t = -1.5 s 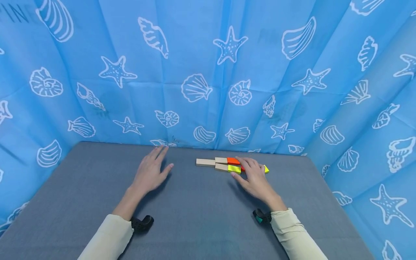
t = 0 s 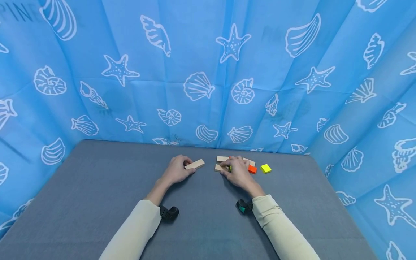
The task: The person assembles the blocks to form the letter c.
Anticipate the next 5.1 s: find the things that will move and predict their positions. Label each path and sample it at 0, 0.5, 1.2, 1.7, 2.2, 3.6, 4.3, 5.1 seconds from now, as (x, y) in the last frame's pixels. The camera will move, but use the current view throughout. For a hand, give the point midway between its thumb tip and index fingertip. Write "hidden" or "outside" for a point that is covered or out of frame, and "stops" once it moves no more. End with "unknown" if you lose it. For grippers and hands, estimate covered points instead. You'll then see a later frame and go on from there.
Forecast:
long plain wooden block: (195, 165) (177, 167) (172, 170) stops
short plain wooden block: (220, 168) (214, 170) (206, 171) (206, 171) (206, 171) (204, 171) (188, 164) (184, 162)
left hand: (198, 167) (180, 170) (176, 172) (177, 168) (177, 170) stops
right hand: (224, 169) (217, 172) (209, 172) (209, 172) (209, 172) (206, 172) (191, 163) (187, 161)

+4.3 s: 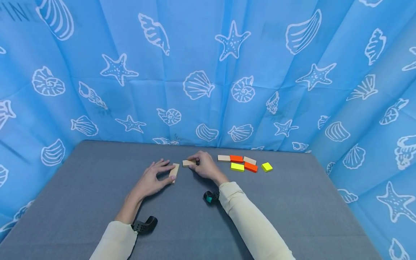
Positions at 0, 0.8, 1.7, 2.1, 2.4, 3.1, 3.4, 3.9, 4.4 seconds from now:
short plain wooden block: (224, 157) (224, 157) (224, 157) (224, 157) (224, 157) (224, 157) (223, 157) (217, 159) (203, 159)
right hand: (192, 163) (187, 161) (187, 161) (188, 159) (196, 157) (224, 153) (226, 157) (219, 159) (206, 159)

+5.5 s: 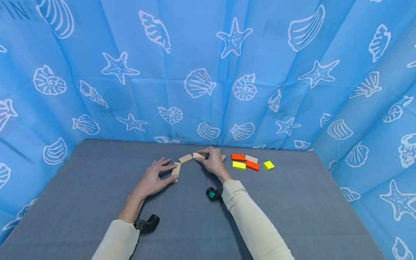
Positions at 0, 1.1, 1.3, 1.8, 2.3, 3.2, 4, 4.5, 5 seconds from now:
yellow rectangular block: (239, 165) (239, 165) (239, 165) (239, 165) (239, 165) (239, 165) (239, 165) (236, 166) (228, 166)
right hand: (200, 155) (201, 155) (200, 155) (200, 155) (207, 154) (234, 157) (239, 164) (235, 165) (228, 165)

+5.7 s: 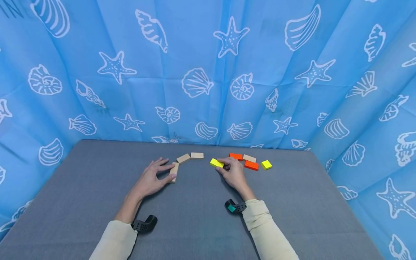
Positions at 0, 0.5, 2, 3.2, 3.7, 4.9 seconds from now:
yellow rectangular block: (217, 163) (214, 161) (210, 159) stops
orange rectangular block: (236, 156) (236, 156) (236, 156) (236, 156) (236, 156) (230, 165)
right hand: (221, 164) (218, 162) (215, 160) (216, 159) (228, 154) (232, 164)

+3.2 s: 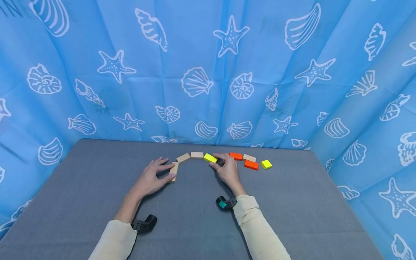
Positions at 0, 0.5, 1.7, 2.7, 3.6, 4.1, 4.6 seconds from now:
orange rectangular block: (236, 156) (236, 156) (230, 164) (215, 176) (199, 186) (190, 188) (184, 190)
right hand: (215, 159) (228, 154) (232, 163) (217, 177) (203, 185) (194, 187) (189, 190)

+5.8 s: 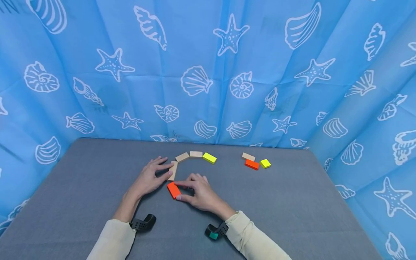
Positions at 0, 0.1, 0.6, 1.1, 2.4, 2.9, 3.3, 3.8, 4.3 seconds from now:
orange rectangular block: (252, 165) (252, 165) (252, 165) (252, 165) (252, 165) (252, 164) (245, 168) (242, 170) (222, 176)
right hand: (179, 190) (179, 190) (179, 190) (188, 183) (251, 159) (250, 161) (245, 165) (242, 170) (223, 177)

